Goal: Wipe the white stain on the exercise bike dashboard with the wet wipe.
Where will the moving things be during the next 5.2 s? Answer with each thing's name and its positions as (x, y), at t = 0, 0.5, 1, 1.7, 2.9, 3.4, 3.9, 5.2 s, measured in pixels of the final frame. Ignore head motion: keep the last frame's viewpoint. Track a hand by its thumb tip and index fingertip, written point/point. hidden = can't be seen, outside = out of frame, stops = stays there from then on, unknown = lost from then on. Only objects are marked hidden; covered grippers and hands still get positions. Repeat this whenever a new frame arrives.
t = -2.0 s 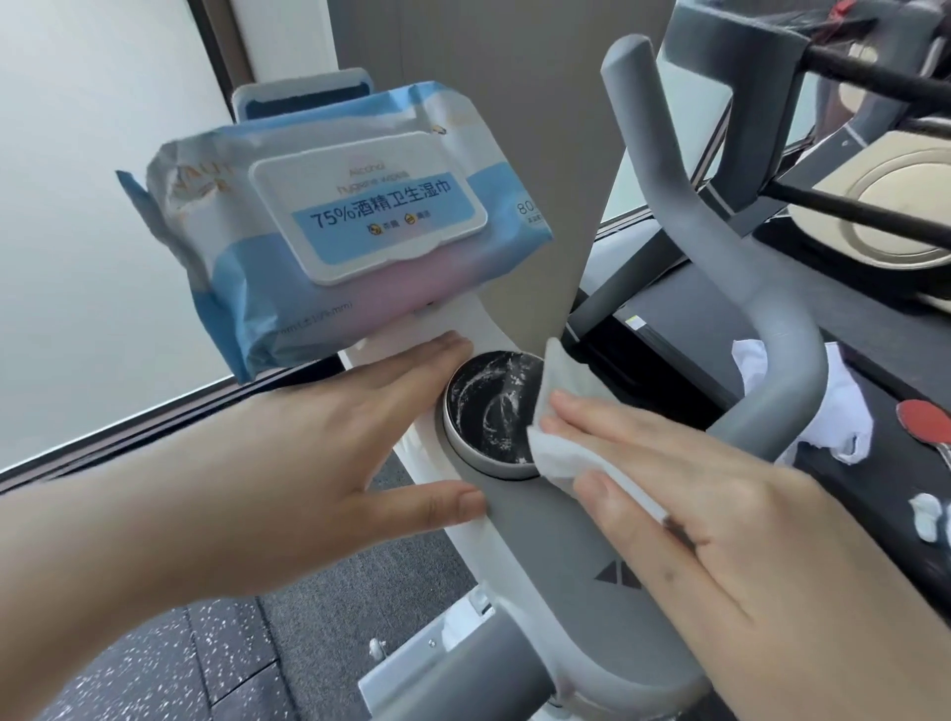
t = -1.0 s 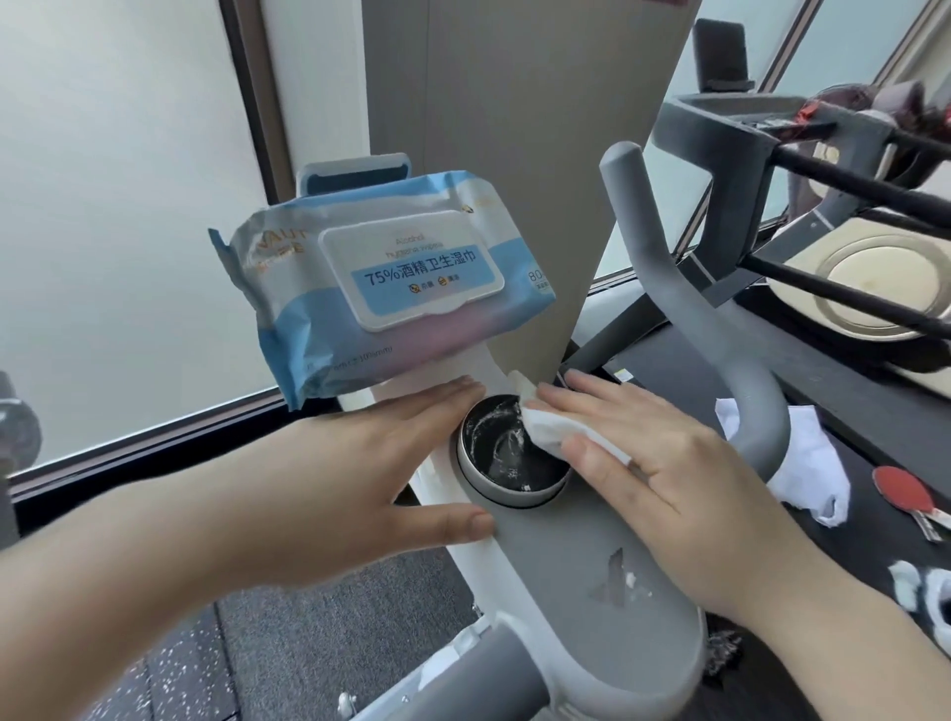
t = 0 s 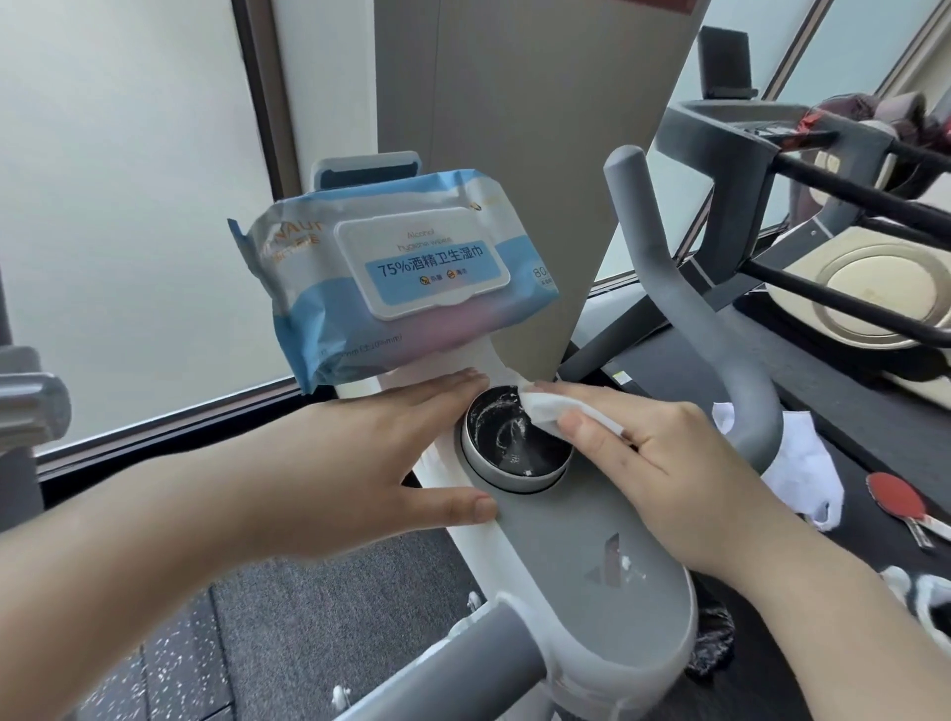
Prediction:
white wet wipe: (553, 409) (558, 421) (563, 444) (559, 445) (569, 449) (558, 442) (546, 431) (565, 416)
right hand: (567, 416)/(524, 397) (575, 434)/(528, 412) (576, 460)/(528, 437) (569, 470)/(532, 448) (587, 483)/(550, 432) (557, 482)/(523, 448) (546, 470)/(518, 432) (565, 412)/(546, 400)

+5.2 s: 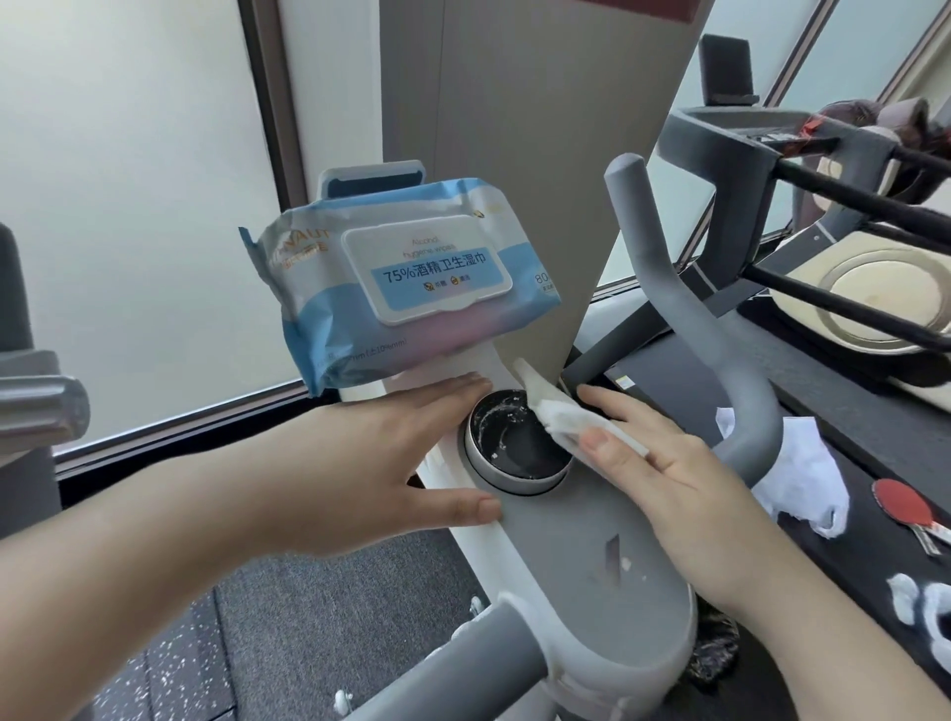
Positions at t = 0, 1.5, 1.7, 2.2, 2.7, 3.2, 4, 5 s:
white wet wipe: (566, 418) (579, 407) (564, 403) (569, 401) (533, 402) (568, 415) (555, 394) (594, 401)
left hand: (517, 507)/(517, 351) (522, 506)/(526, 350) (523, 510)/(533, 361) (518, 512)/(524, 352) (519, 510)/(535, 374) (511, 509)/(515, 352) (515, 508)/(511, 353) (511, 484)/(519, 352)
right hand: (566, 414)/(547, 401) (574, 388)/(532, 392) (566, 397)/(522, 405) (568, 393)/(527, 393) (536, 400)/(493, 405) (559, 411)/(533, 403) (523, 394)/(533, 392) (562, 370)/(580, 384)

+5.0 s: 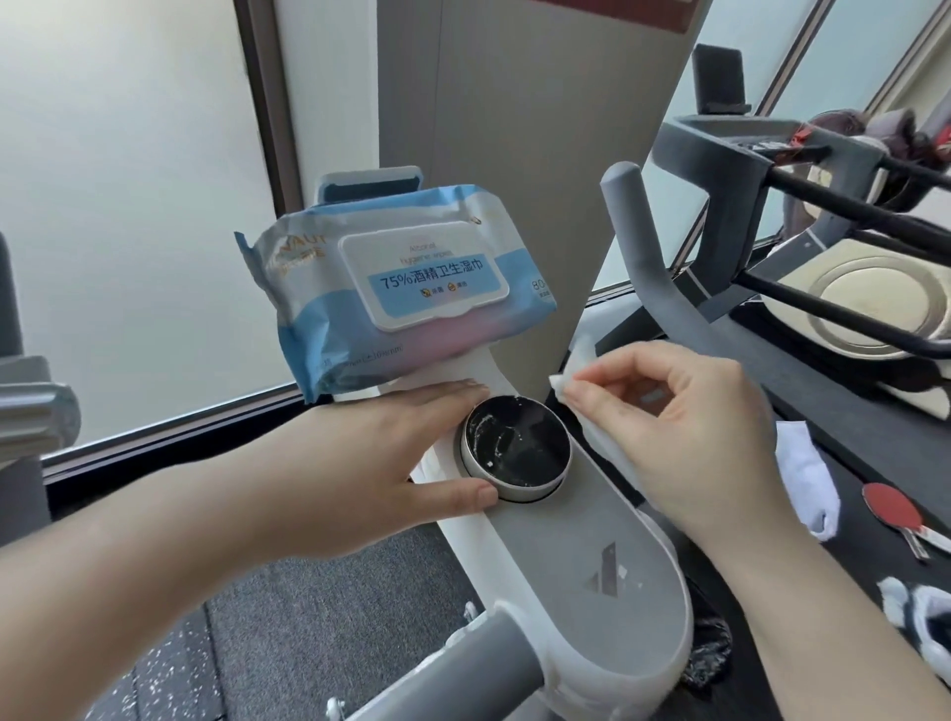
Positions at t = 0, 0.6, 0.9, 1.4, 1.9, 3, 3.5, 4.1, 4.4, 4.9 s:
white wet wipe: (591, 409) (568, 410) (575, 394) (534, 383) (530, 393) (595, 431) (630, 470) (588, 421) (603, 436) (595, 447)
left hand: (509, 492)/(516, 359) (510, 499)/(518, 359) (522, 501)/(516, 356) (524, 499)/(531, 366) (526, 493)/(541, 373) (518, 500)/(541, 384) (521, 502)/(540, 384) unknown
right hand: (559, 377)/(577, 391) (547, 400)/(540, 406) (571, 350)/(567, 353) (509, 390)/(516, 379) (486, 390)/(500, 384) (522, 402)/(535, 393) (563, 439)/(597, 427) (550, 415)/(555, 415) (570, 434)/(558, 439) (580, 430)/(575, 451)

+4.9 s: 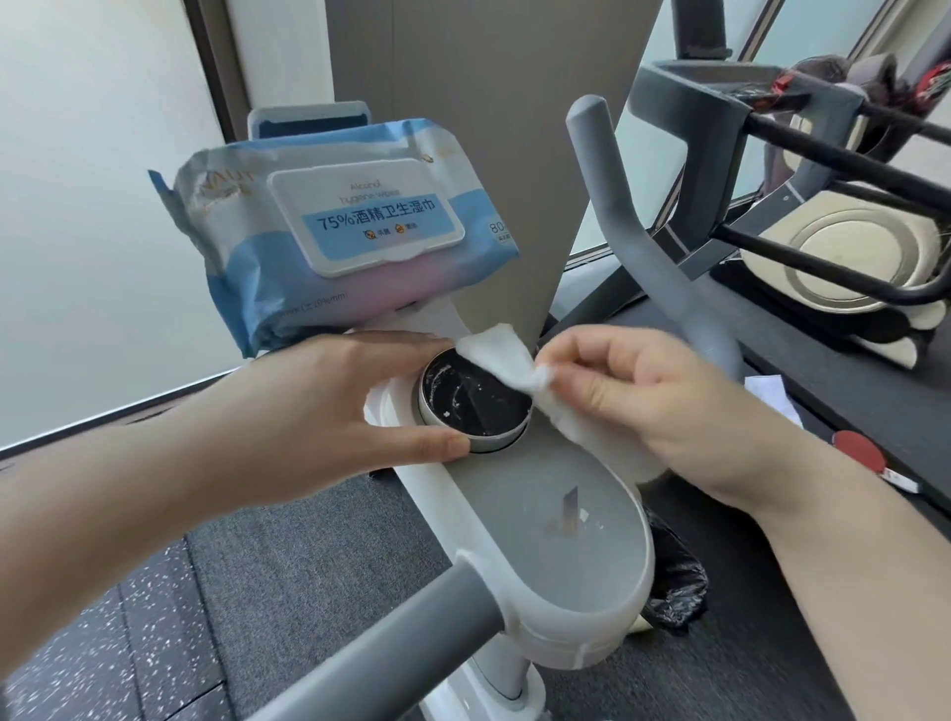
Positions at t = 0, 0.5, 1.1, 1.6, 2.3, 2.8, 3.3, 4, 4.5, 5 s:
white wet wipe: (553, 391) (523, 372) (513, 382) (573, 381) (511, 393) (581, 395) (515, 380) (536, 349) (553, 399) (551, 409)
right hand: (537, 374)/(533, 395) (519, 389)/(517, 388) (504, 432)/(510, 432) (543, 362)/(538, 363) (485, 446)/(467, 443) (543, 359)/(543, 351) (478, 448)/(479, 444) (580, 371)/(568, 384) (494, 406)/(515, 418) (490, 393)/(514, 409)

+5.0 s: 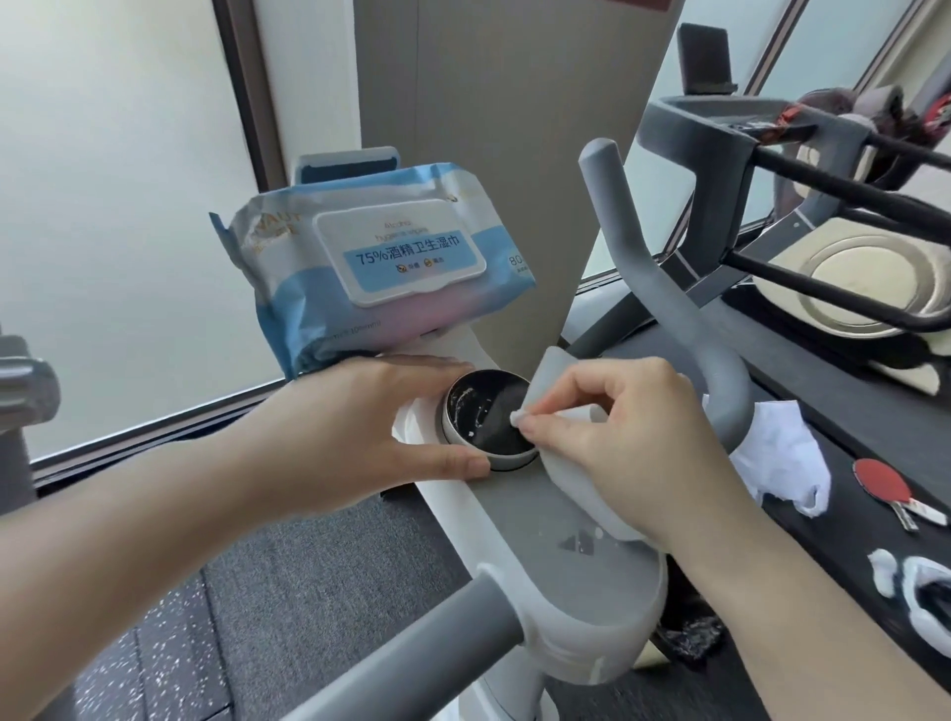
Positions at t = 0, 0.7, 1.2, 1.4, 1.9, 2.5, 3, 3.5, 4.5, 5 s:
white wet wipe: (568, 431) (518, 382) (542, 411) (542, 415) (554, 423) (558, 425) (553, 411) (556, 413) (566, 427) (658, 476)
left hand: (513, 480)/(530, 363) (507, 478)/(516, 351) (512, 474)/(522, 349) (504, 473)/(516, 353) (506, 469)/(520, 362) (503, 472)/(528, 354) (504, 465)/(523, 359) (500, 470)/(503, 348) (510, 474)/(493, 352) (507, 538)/(471, 342)
right hand: (510, 415)/(533, 430) (523, 415)/(496, 393) (490, 447)/(497, 433) (496, 457)/(500, 450) (484, 400)/(491, 391) (492, 377)/(511, 387) (497, 365)/(507, 376) (501, 390)/(516, 394) (503, 408)/(512, 412) (619, 465)/(625, 473)

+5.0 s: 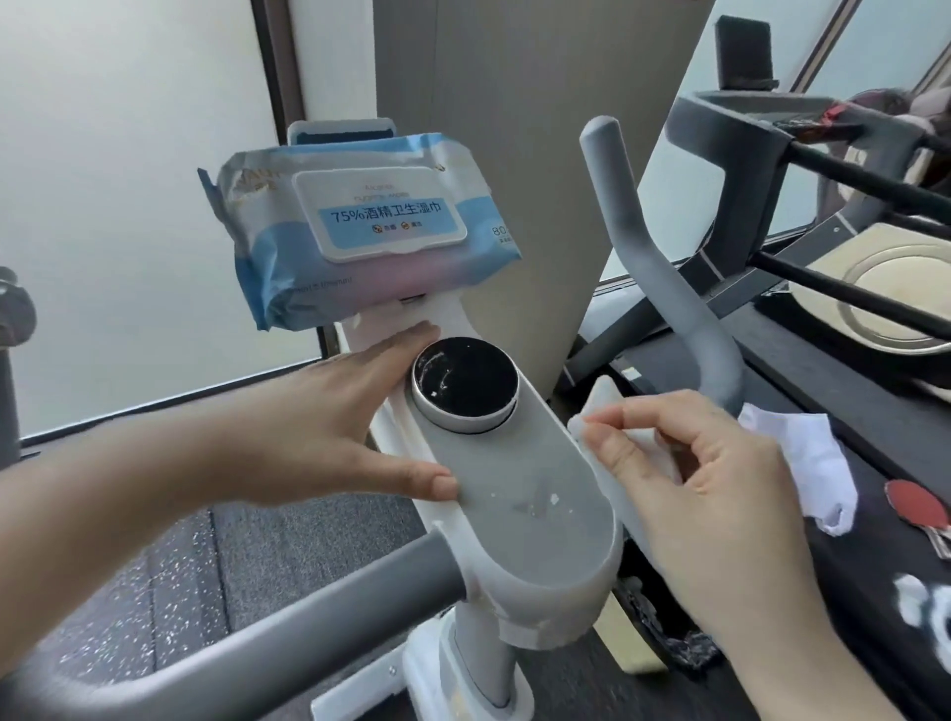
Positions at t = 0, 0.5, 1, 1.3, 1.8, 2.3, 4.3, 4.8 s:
white wet wipe: (617, 446) (584, 458) (544, 452) (522, 432) (550, 410) (516, 435) (546, 384) (557, 345)
left hand: (455, 494)/(448, 309) (457, 493)/(456, 316) (458, 491)/(459, 319) (463, 494)/(469, 321) (445, 519)/(457, 324) (445, 522)/(454, 319) (435, 408)/(418, 340) (443, 413)/(423, 342)
right hand: (579, 433)/(583, 441) (564, 517)/(562, 509) (502, 466)/(512, 464) (466, 497)/(468, 497) (498, 450)/(484, 445) (504, 506)/(470, 513) (521, 435)/(502, 388) (552, 334)/(547, 330)

